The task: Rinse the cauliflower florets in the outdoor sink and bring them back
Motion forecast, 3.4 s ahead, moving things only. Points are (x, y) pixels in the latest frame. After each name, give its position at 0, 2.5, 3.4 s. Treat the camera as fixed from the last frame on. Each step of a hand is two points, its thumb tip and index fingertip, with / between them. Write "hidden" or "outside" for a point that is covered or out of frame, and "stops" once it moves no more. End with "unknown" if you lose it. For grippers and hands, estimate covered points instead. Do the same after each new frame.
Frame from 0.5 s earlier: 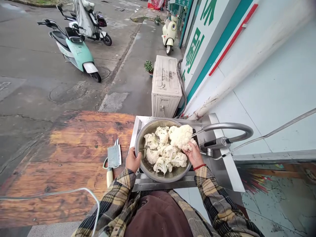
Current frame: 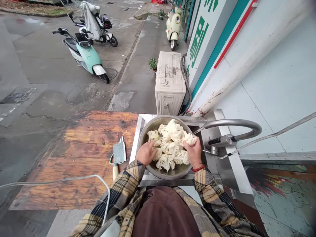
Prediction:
pile of cauliflower florets: (170, 145) (167, 146) (163, 146)
left hand: (156, 149)/(158, 140) (144, 153)/(144, 151) unknown

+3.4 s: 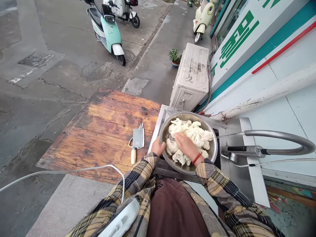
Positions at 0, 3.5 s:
pile of cauliflower florets: (189, 140) (179, 138)
right hand: (176, 140)/(172, 134) (193, 136)/(194, 130)

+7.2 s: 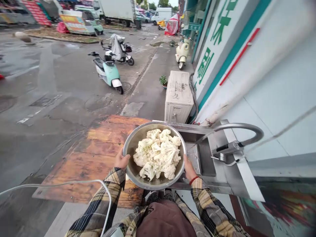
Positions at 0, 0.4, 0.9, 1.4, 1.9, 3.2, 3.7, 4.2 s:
stainless steel bowl: (154, 155) (178, 153) (180, 152) (182, 152) (185, 152) (183, 153) (182, 153) (184, 149)
pile of cauliflower florets: (157, 154) (180, 153) (182, 152) (183, 152) (185, 152) (185, 153) (184, 153) (185, 147)
left hand: (130, 155)/(130, 148) (157, 149)/(156, 144) unknown
right hand: (183, 155)/(180, 156) (202, 156)/(200, 157) (213, 156)/(211, 154) (202, 132)/(198, 136) (200, 143)/(199, 139) (211, 157)/(211, 152) (196, 146)/(196, 142) unknown

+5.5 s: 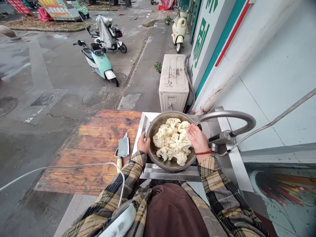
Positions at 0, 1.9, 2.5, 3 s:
left hand: (149, 137)/(146, 131) (177, 132)/(177, 127) (152, 136)/(150, 132) (147, 144)/(146, 145)

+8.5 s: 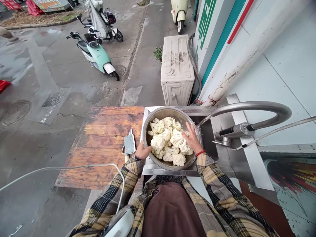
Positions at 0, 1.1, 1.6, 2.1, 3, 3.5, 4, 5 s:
stainless steel bowl: (171, 139) (171, 135) (176, 134) (177, 136) (146, 142) (144, 143) (141, 147) (143, 148)
pile of cauliflower florets: (169, 140) (171, 135) (178, 134) (179, 135) (150, 142) (148, 144) (145, 147) (145, 149)
left hand: (152, 148)/(150, 138) (156, 144)/(156, 127) (161, 147)/(160, 125) (163, 151)/(163, 127) (128, 155)/(126, 146) (124, 155)/(122, 151) (120, 157)/(117, 155) (120, 158)/(119, 156)

